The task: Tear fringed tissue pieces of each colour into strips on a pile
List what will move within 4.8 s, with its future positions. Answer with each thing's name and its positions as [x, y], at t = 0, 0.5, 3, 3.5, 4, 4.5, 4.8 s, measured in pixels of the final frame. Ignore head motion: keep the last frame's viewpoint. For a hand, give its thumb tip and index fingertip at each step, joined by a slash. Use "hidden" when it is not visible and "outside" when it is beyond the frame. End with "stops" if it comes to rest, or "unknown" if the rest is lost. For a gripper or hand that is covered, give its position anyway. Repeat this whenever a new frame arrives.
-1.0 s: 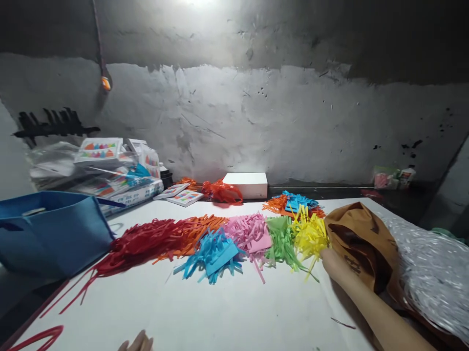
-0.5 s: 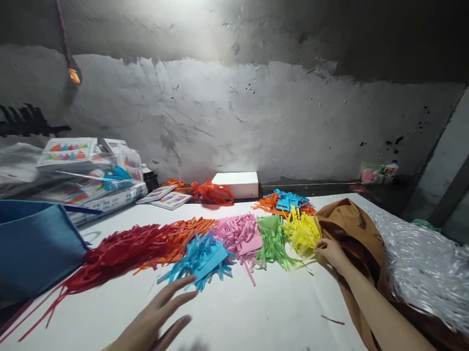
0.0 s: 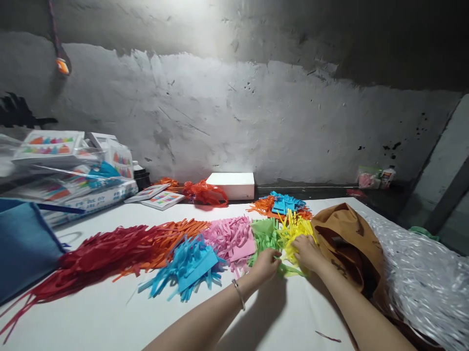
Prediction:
stack of yellow fringed tissue: [297, 236] [300, 251] [296, 196] [306, 205] [315, 252] stops
left hand: [284, 260]/[282, 256] [300, 277]/[297, 273] [283, 176]/[281, 175] [303, 195]/[300, 193] outside outside outside
right hand: [289, 250]/[289, 242] [294, 254]/[296, 250] unknown

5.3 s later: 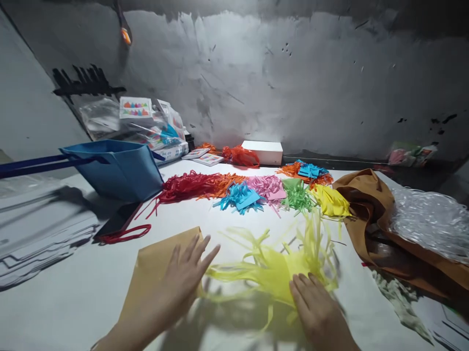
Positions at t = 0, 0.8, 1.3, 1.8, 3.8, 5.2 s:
yellow fringed tissue sheet: [286, 273] [290, 286] [291, 296] [288, 296] [286, 313] [284, 300]
left hand: [195, 274]/[220, 252] [264, 308]/[279, 296] [260, 310]/[271, 315] [262, 316]/[274, 321] outside/[279, 301] [255, 290]/[264, 298]

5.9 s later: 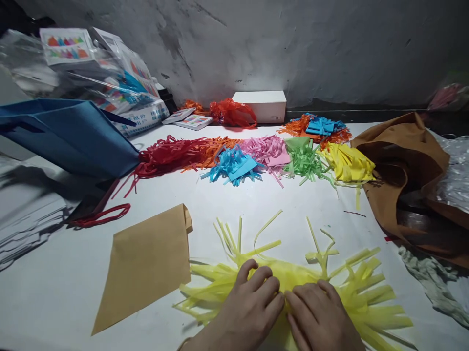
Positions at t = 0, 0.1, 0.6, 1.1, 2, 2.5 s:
left hand: [280, 296]/[278, 306] [276, 301]/[272, 313] [250, 283]/[263, 287] [272, 283]/[275, 288] [264, 283]/[266, 294] [268, 282]/[271, 291]
right hand: [300, 306]/[288, 300] [304, 310]/[290, 305] [310, 280]/[312, 295] [300, 293]/[292, 296] [314, 283]/[309, 291] [295, 289]/[288, 301]

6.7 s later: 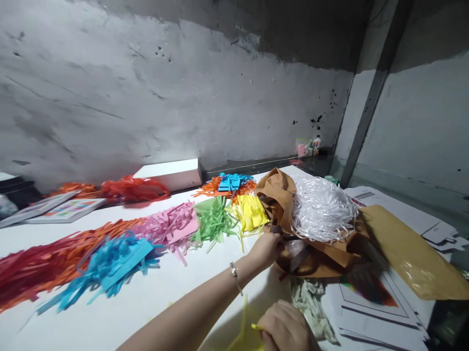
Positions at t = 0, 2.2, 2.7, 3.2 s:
yellow fringed tissue sheet: [255, 330] outside outside outside
left hand: [290, 247]/[287, 246] outside outside outside

